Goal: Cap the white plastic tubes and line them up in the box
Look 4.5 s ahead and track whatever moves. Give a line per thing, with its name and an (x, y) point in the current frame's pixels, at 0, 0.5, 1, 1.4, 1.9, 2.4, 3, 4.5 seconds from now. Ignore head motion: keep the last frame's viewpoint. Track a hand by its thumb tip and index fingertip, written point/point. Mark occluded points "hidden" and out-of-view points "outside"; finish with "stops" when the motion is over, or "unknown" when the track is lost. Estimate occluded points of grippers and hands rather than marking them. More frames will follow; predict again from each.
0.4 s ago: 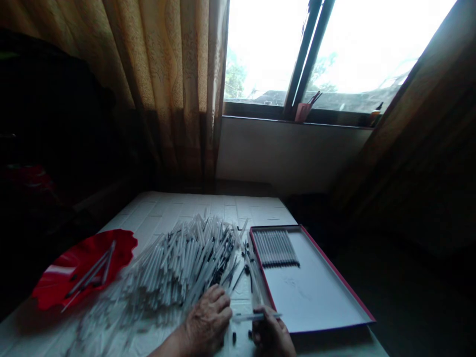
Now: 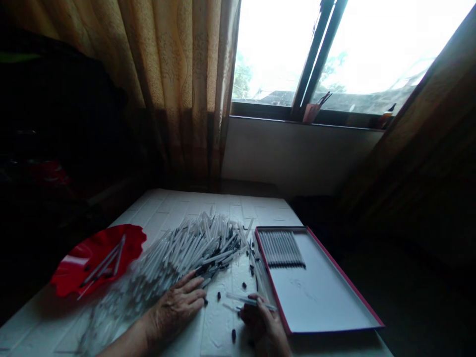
white plastic tube: (251, 301) (238, 289) (243, 288) (248, 298) (247, 309) (242, 310) (237, 311) (231, 309)
left hand: (198, 301)/(205, 310) (206, 340)/(215, 336) (207, 283)/(212, 282) (209, 306)/(216, 300) (207, 313)/(211, 309) (208, 313)/(211, 306) (208, 315)/(212, 312) (205, 308)/(209, 303)
right hand: (258, 298)/(252, 295) (255, 288)/(250, 286) (260, 290)/(255, 286) (264, 298)/(257, 294) (258, 304)/(253, 303) (249, 303)/(242, 305) (245, 305)/(239, 306) (241, 311)/(244, 309)

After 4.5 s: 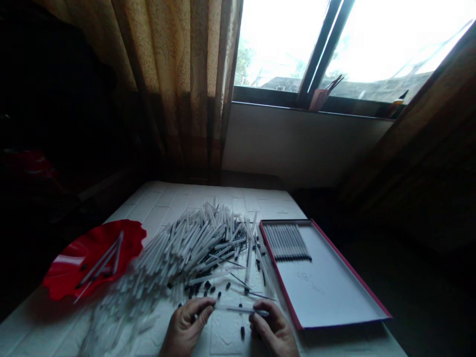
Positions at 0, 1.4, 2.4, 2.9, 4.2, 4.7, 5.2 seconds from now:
white plastic tube: (241, 309) (239, 309) (237, 309) (237, 307) (238, 315) (245, 311) (260, 308)
small black cap: (213, 306) (213, 307) (212, 306) (212, 306) (214, 314) (226, 319) (239, 324)
left hand: (214, 310)/(216, 303) (214, 308)/(215, 303) (212, 308)/(215, 301) (212, 307)/(215, 301) (214, 310)/(218, 310) (218, 326)/(225, 319) (154, 321)/(157, 310)
right hand: (253, 312)/(253, 308) (258, 310)/(254, 303) (259, 299)/(257, 321) (259, 306)/(255, 308) (258, 306)/(257, 330) (260, 310)/(255, 301) (273, 298)/(269, 291)

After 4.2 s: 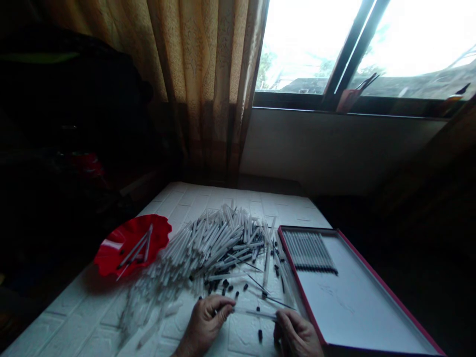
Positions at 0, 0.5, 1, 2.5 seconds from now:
white plastic tube: (256, 313) (263, 312) (279, 312) (239, 328)
small black cap: (233, 308) (245, 316) (257, 323) hidden
left hand: (234, 304)/(236, 306) (236, 321)/(243, 316) (179, 305)/(181, 296) (231, 330)/(235, 331)
right hand: (277, 308)/(275, 333) (279, 312)/(274, 304) (293, 303)/(288, 296) (250, 338)/(247, 342)

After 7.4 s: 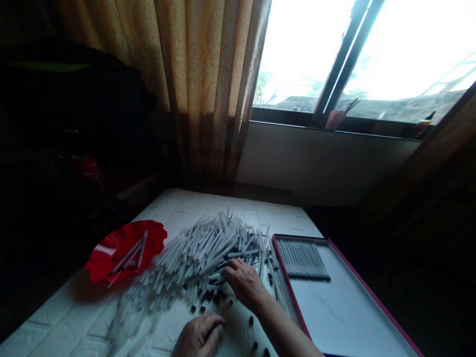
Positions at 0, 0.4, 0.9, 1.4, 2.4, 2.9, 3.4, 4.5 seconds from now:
white plastic tube: hidden (275, 281) (277, 301) (280, 300) (265, 292) (264, 295) (260, 294) (263, 296)
thin ink refill: hidden (254, 297) (262, 299) (259, 281) (257, 280) (259, 280) (264, 284) hidden
left hand: (218, 328)/(227, 330) (219, 327)/(228, 326) (245, 295)/(251, 297) (244, 279)/(248, 282) (239, 270)/(245, 277) (240, 267)/(248, 272) (250, 267)/(253, 276) (256, 295)/(263, 270)
right hand: (227, 274)/(224, 279) (277, 276)/(272, 269) (280, 299)/(276, 287) (278, 300)/(274, 286) (271, 304)/(261, 289) (271, 304)/(262, 289) (269, 304)/(259, 290) (270, 305)/(262, 296)

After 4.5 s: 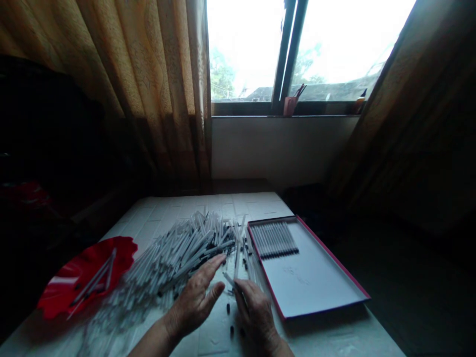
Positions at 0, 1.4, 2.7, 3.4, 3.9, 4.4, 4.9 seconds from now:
white plastic tube: (232, 284) (224, 291) (212, 318) (212, 314) stops
small black cap: hidden (207, 285) (195, 319) stops
left hand: (221, 285)/(226, 260) (208, 288)/(208, 282) (192, 321)/(197, 315) stops
right hand: (239, 290)/(231, 284) (234, 297)/(226, 289) (221, 319)/(220, 320) (223, 313)/(220, 314) (224, 313)/(222, 314) (224, 312)/(223, 311) (226, 311)/(224, 308)

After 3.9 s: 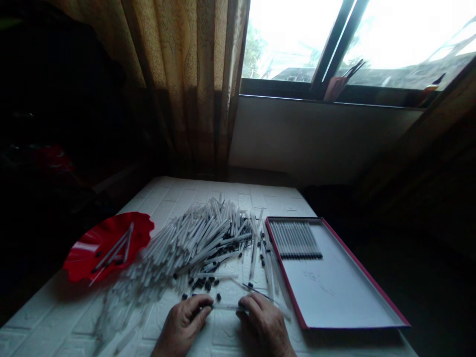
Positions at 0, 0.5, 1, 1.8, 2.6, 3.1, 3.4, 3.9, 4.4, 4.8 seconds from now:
white plastic tube: (230, 307) (230, 308) (230, 307) (232, 306) (239, 301) (239, 304) (238, 302) (244, 295) (252, 319) (231, 324)
small black cap: (211, 306) (211, 306) (211, 305) (210, 304) (214, 303) (214, 309) (214, 310) (217, 302) (240, 333) hidden
left hand: (211, 307)/(214, 304) (209, 307)/(213, 303) (208, 307)/(213, 303) (209, 305)/(211, 301) (210, 304)/(213, 307) (211, 310)/(213, 317) (210, 313)/(213, 315) (194, 319)/(198, 309) (129, 340)/(134, 329) (190, 322)/(195, 316)
right hand: (243, 309)/(240, 309) (243, 309)/(241, 306) (245, 308)/(243, 304) (246, 308)/(243, 304) (253, 298)/(251, 302) (250, 295)/(250, 303) (247, 298)/(246, 298) (258, 287)/(253, 287) (256, 311)/(248, 295) (231, 328)/(226, 321)

